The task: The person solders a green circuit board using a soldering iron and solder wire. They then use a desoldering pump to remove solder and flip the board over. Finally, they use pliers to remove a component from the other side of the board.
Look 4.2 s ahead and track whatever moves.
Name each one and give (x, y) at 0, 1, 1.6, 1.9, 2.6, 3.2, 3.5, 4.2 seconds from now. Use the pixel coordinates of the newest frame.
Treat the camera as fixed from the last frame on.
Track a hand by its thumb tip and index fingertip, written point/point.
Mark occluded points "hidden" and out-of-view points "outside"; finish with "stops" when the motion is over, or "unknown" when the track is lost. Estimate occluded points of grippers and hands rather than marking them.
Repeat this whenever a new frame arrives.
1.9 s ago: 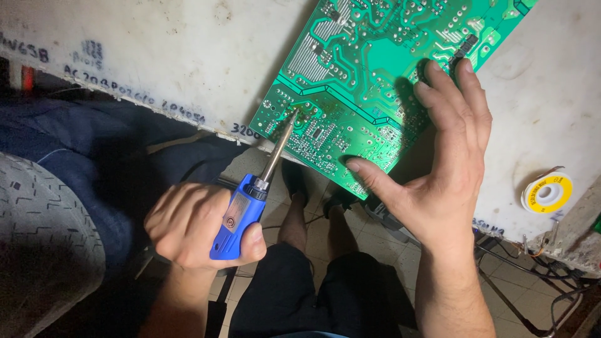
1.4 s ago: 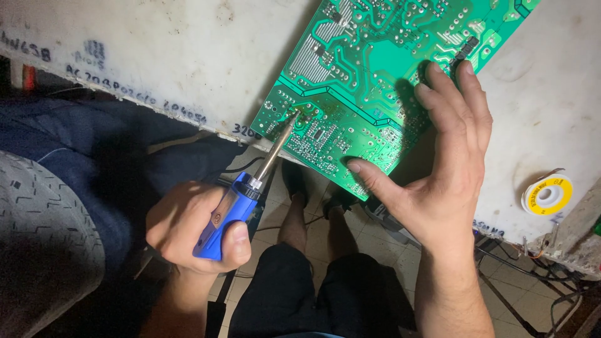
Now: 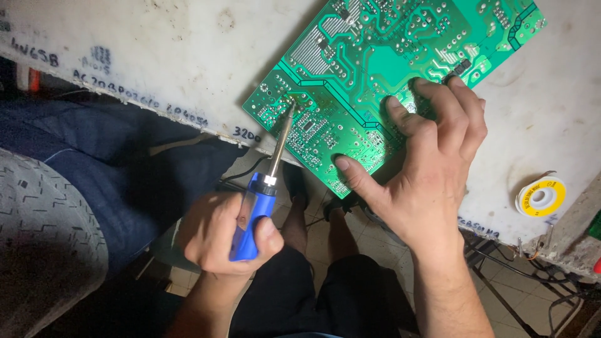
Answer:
green circuit board: (394, 68) (389, 77) stops
blue soldering gun: (257, 207) (244, 210) (245, 210) (258, 209) (235, 211) (245, 207) (250, 204) (250, 204)
left hand: (266, 223)/(247, 199) (243, 223)/(231, 199) (246, 219)/(229, 197) (270, 223)/(242, 198) (235, 224)/(226, 204) (246, 218)/(238, 196) (253, 217)/(243, 198) (260, 217)/(241, 199)
right hand: (338, 159)/(394, 108) (339, 168)/(385, 118) (338, 168)/(384, 119) (336, 168)/(383, 119) (335, 170)/(382, 120) (333, 173)/(383, 117) stops

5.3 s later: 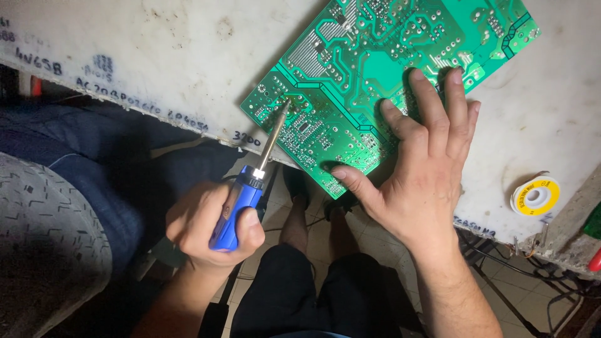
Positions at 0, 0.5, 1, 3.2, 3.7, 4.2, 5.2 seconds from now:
green circuit board: (389, 72) (375, 48) stops
blue soldering gun: (242, 199) (188, 222) (246, 254) (232, 239) (224, 246) (217, 228) (218, 216)
left hand: (249, 213)/(238, 191) (163, 241)/(214, 223) (235, 270)/(265, 259) (212, 244)/(238, 251) (210, 250)/(243, 250) (193, 239)/(242, 227) (195, 227)/(247, 220)
right hand: (334, 172)/(383, 108) (378, 224)/(413, 194) unknown

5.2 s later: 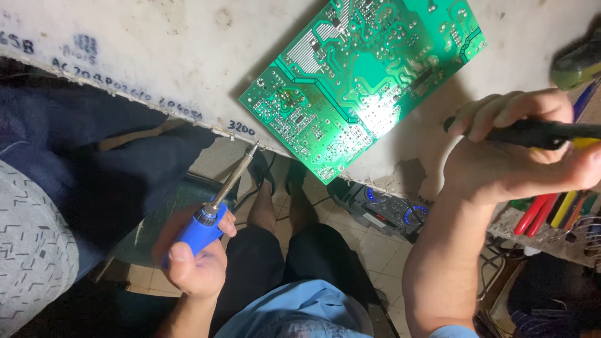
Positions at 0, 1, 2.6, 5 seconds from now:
blue soldering gun: (200, 231) (208, 189) (202, 183) (260, 220)
black desoldering pump with yellow buttons: (535, 133) (366, 17) (349, 35) (420, 34)
left hand: (179, 246)/(227, 231) (201, 196)/(220, 204) (184, 179)/(215, 209) (278, 231)/(237, 207)
right hand: (595, 163)/(515, 131) (445, 14)/(402, 21) (399, 5)/outside (471, 4)/(422, 26)

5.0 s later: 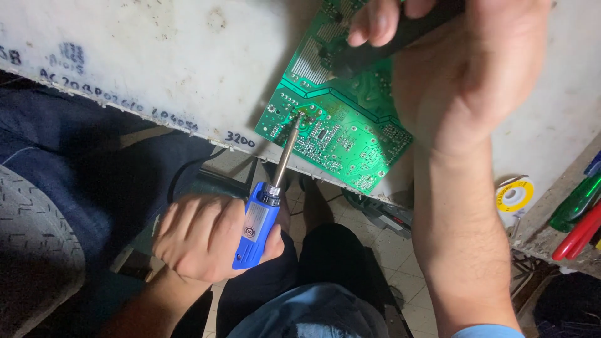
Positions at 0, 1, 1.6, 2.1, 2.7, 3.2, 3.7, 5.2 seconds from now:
blue soldering gun: (259, 219) (258, 219) (260, 213) (257, 216) (257, 217) (256, 218) (245, 235) (275, 234)
black desoldering pump with yellow buttons: (423, 21) (424, 18) (442, 59) (434, 101) (434, 120) (421, 129) (578, 185) (541, 122)
left hand: (276, 230)/(236, 205) (276, 227)/(236, 205) (277, 225)/(236, 202) (275, 225)/(234, 205) (276, 225)/(236, 203) (275, 229)/(236, 204) (263, 252)/(224, 218) (293, 246)/(249, 222)
right hand: outside/(427, 11) (518, 7)/(391, 16) (474, 64)/(430, 43) (457, 114)/(430, 85) (468, 138)/(445, 103) (444, 149)/(427, 111) outside outside/(563, 99)

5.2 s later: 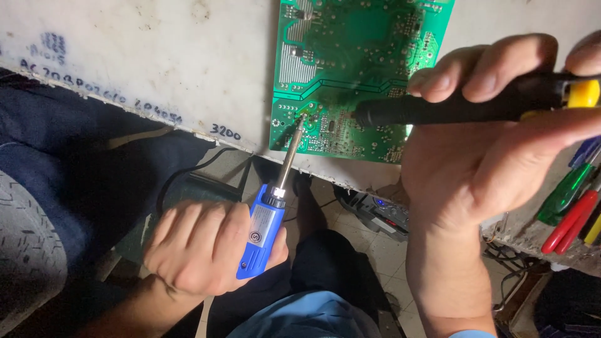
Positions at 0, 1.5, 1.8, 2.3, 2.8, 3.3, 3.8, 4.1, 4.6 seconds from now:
green circuit board: (360, 39) (360, 39) (360, 39) (355, 57) (352, 55) (345, 51) (342, 50) (345, 46) (423, 72)
blue soldering gun: (264, 223) (253, 242) (259, 237) (257, 244) (276, 245) (255, 139) (143, 233) (135, 232) (159, 258)
black desoldering pump with yellow buttons: (512, 100) hidden (557, 140) (452, 100) (444, 98) (438, 92) (430, 94) (435, 93) (558, 167)
left hand: (282, 235)/(239, 212) (271, 251)/(234, 222) (276, 246)/(237, 220) (275, 249)/(233, 228) (304, 236)/(220, 264) (170, 195)/(114, 206) (124, 237)/(104, 225) (192, 239)/(173, 215) (236, 205)/(203, 200)

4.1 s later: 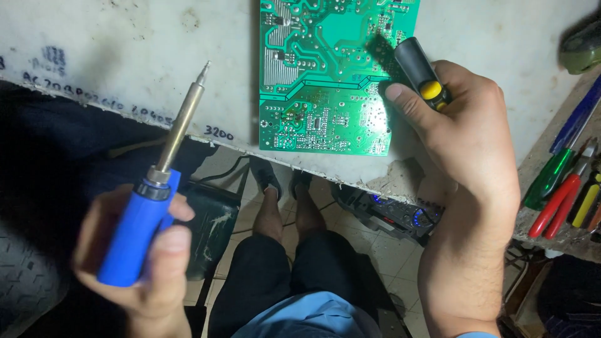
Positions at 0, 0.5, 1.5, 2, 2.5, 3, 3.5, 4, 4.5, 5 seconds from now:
green circuit board: (336, 39) (409, 53) (319, 98) stops
blue soldering gun: (143, 216) (168, 227) (279, 263) (552, 293) outside outside outside stops
black desoldering pump with yellow buttons: (424, 80) (539, 132) (431, 233) outside outside outside outside (507, 319) (404, 283) (508, 184)
left hand: (196, 228)/(177, 207) (238, 190)/(205, 187) (294, 289)/(294, 242) (453, 278)/(479, 231) outside/(538, 306) (543, 291)/(557, 245) (557, 189)/(524, 189) (572, 165)/(543, 161) (434, 128)/(427, 124) (580, 130)/(573, 120)
right hand: (394, 89)/(414, 103) (446, 91)/(460, 87) (402, 232)/(421, 219) outside outside outside outside (488, 311)/(476, 300) (392, 282)/(400, 254) (498, 189)/(539, 161)

